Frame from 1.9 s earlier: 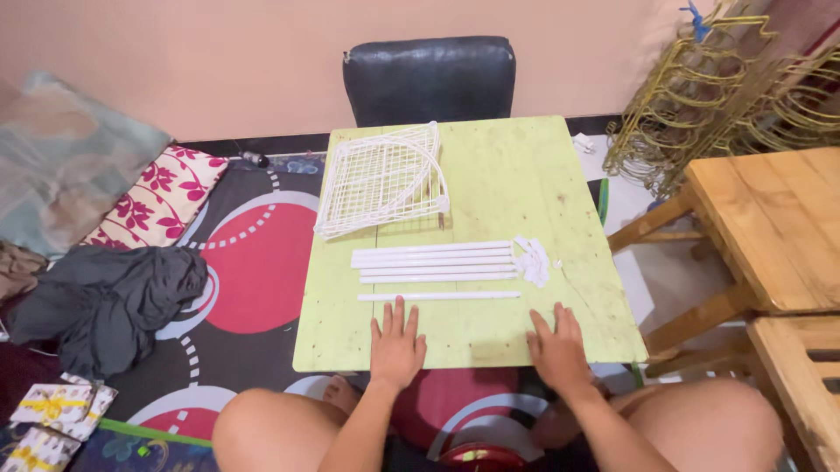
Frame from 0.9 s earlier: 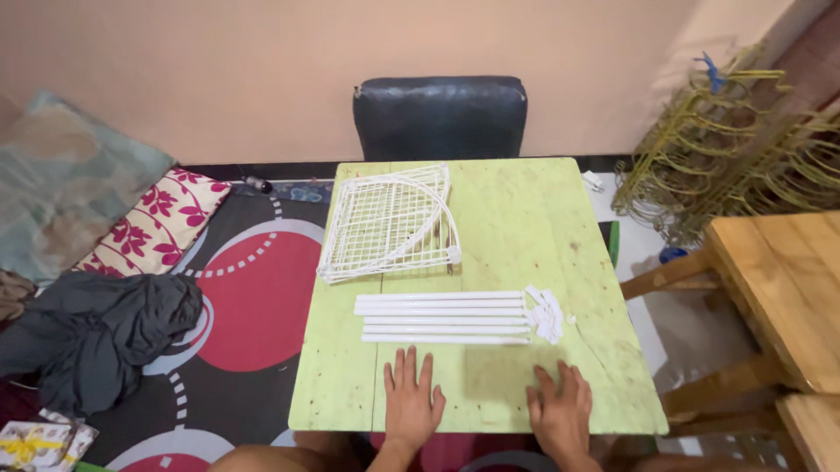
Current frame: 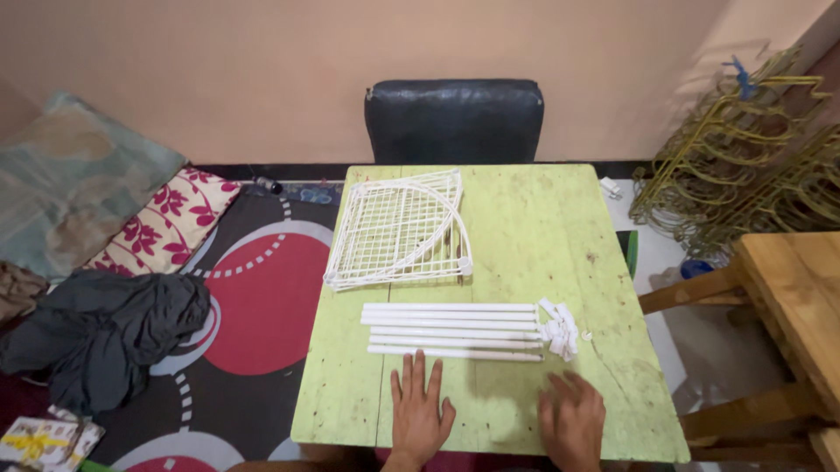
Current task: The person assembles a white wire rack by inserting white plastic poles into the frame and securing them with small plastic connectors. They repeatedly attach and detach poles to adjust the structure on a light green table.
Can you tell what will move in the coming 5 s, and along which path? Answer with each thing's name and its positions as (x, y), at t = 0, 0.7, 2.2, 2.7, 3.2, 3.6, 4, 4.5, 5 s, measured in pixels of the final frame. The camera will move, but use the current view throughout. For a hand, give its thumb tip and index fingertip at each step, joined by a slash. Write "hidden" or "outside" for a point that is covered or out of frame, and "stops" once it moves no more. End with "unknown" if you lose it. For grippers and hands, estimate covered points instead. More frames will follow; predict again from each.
white plastic pole: (449, 307) (449, 307) (449, 307) (449, 307) (445, 314) (444, 308) (463, 315) (523, 331) (603, 294)
left hand: (446, 402)/(435, 361) (442, 399)/(434, 363) (451, 397)/(438, 358) (453, 401)/(445, 361) (452, 409)/(449, 384) (456, 412)/(452, 385) (453, 411)/(451, 387) (430, 352)/(417, 332) (439, 284)/(458, 246)
right hand: (543, 399)/(553, 377) (509, 391)/(504, 375) (506, 333)/(504, 318) (500, 359)/(498, 338) (500, 330)/(497, 314) (502, 317)/(494, 305) (544, 326)/(527, 309) (583, 405)/(577, 387) (611, 390)/(599, 384)

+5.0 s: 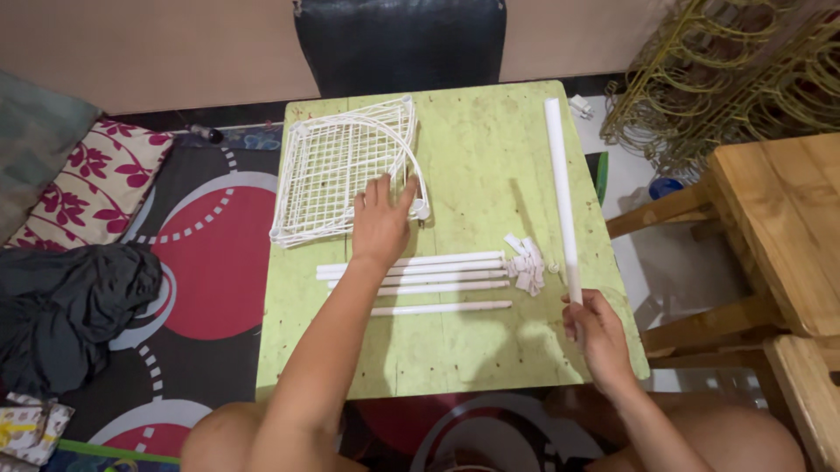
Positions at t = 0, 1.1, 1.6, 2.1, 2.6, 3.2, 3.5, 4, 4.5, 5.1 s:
white plastic pole: (564, 214) (500, 232) (479, 240) (477, 257) (392, 151) (449, 108) (487, 109) (615, 107) (526, 255) (516, 234)
white wire corner shelf: (345, 173) (308, 134) (328, 159) (338, 185) (400, 227) (363, 257) (398, 282) (467, 408) (411, 426) (402, 401)
left hand: (397, 221)/(412, 178) (345, 152)/(378, 79) (360, 194)/(385, 102) (346, 221)/(370, 187) (416, 266)/(452, 233) (425, 306)/(458, 293) (421, 340)/(463, 337) (371, 400)/(420, 313) (294, 311)/(369, 316) (333, 253)/(380, 275)
right hand: (575, 308)/(564, 304) (548, 312)/(543, 300) (548, 328)/(541, 306) (578, 367)/(566, 333) (580, 363)/(583, 288) (444, 181)/(426, 178) (482, 152)/(451, 150) (571, 115)/(548, 135) (491, 264)/(470, 251) (393, 444)/(390, 417)

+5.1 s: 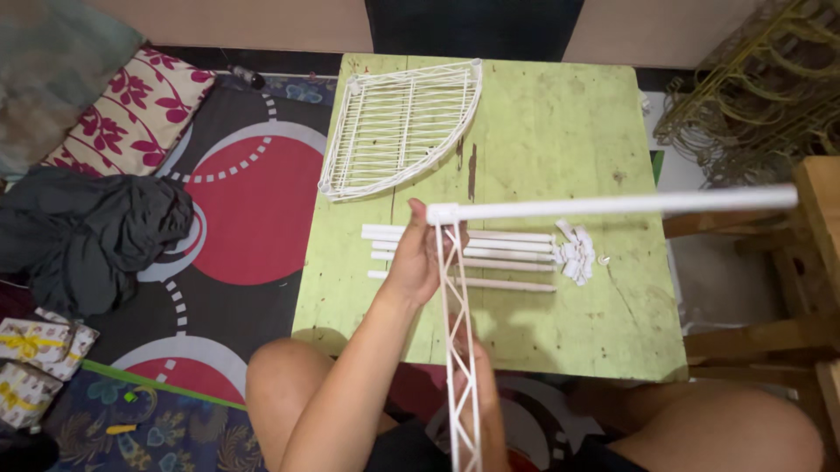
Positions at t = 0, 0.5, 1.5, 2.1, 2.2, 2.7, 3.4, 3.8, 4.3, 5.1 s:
white plastic pole: (610, 205) (608, 226) (547, 219) (555, 220) (556, 220) (558, 220) (565, 222) stops
white wire corner shelf: (459, 354) (443, 353) (416, 358) (421, 358) (423, 358) (426, 362) (431, 363) (433, 362) (427, 358) (434, 358)
small white plastic connector: hidden hidden hidden (597, 266) (599, 267) (592, 288) (560, 281) (521, 258) (455, 221) (477, 226)
small white plastic connector: hidden hidden hidden (587, 271) (591, 272) (581, 297) (584, 297) stops
left hand: (412, 202)/(453, 231) (404, 216)/(445, 235) (360, 231)/(405, 249) (367, 231)/(408, 248) (367, 231)/(408, 246) (368, 231)/(406, 241) (374, 231)/(415, 243) (374, 230)/(422, 244) (372, 229)/(421, 237) (381, 230)/(426, 233)
right hand: (452, 391)/(441, 369) (529, 240)/(506, 225) (562, 267)/(565, 258) (596, 271)/(605, 263) (600, 273)/(604, 263) (587, 294)/(592, 278) (559, 283)/(562, 270) (465, 248)/(456, 238) (465, 232)/(450, 221) (496, 241)/(470, 237)

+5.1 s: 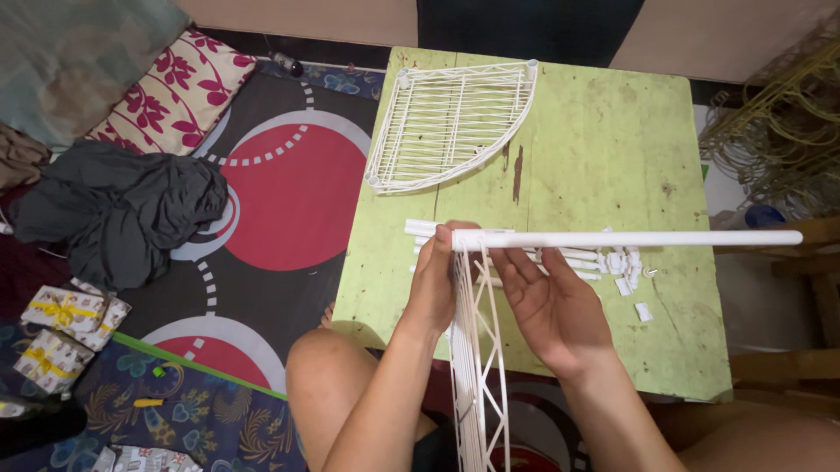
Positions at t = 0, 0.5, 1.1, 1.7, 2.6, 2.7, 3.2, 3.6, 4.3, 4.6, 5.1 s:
white plastic pole: (627, 239) (646, 248) (639, 244) (640, 248) (636, 245) (636, 245) (662, 248) (634, 248) (641, 248) (649, 249) (668, 248)
small white plastic connector: (533, 231) (547, 236) (537, 286) (545, 263) (539, 237) (542, 232) (514, 239) (508, 241) (497, 243) (502, 244) (515, 247)
right hand: (552, 248)/(524, 242) (550, 248)/(525, 241) (555, 297)/(531, 275) (541, 281)/(538, 252) (534, 245)/(529, 221) (536, 252)/(526, 222) (501, 267)/(508, 222) (489, 248)/(499, 232) (511, 255)/(503, 231) (508, 262)/(501, 234) (519, 269)/(520, 238)

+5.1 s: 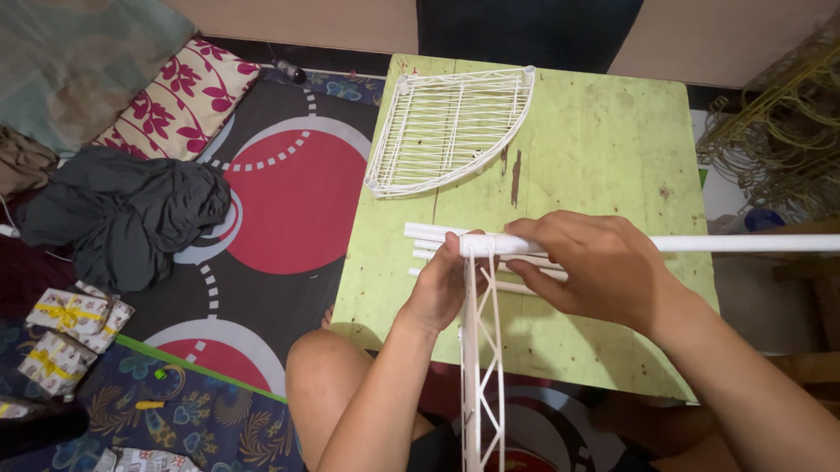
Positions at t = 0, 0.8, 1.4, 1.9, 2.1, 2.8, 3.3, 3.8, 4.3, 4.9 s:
white plastic pole: (661, 244) (672, 254) (663, 260) (665, 260) (663, 260) (674, 258) (674, 264) (675, 267) (693, 269) (660, 255)
left hand: (447, 233)/(487, 246) (456, 235)/(500, 246) (457, 237)/(499, 245) (456, 239)/(499, 245) (457, 239)/(501, 245) (458, 240)/(503, 262) (456, 236)/(501, 258) (458, 240)/(503, 262) (452, 233)/(502, 251) (456, 231)/(499, 253)
right hand: (516, 266)/(517, 236) (518, 270)/(519, 244) (507, 272)/(512, 242) (508, 274)/(510, 245) (508, 273)/(508, 245) (515, 274)/(507, 246) (513, 275)/(506, 247) (513, 274)/(501, 244) (521, 271)/(511, 248) (517, 261)/(513, 251)

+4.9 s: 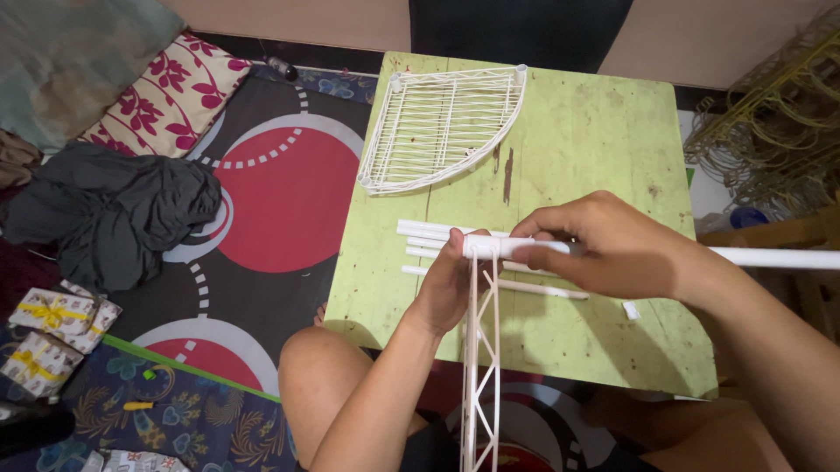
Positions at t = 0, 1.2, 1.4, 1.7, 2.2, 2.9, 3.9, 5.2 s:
right hand: (514, 261)/(510, 250) (509, 267)/(504, 233) (506, 266)/(505, 231) (504, 266)/(505, 231) (504, 264)/(508, 230) (498, 264)/(501, 239) (501, 268)/(507, 241) (501, 274)/(502, 241)

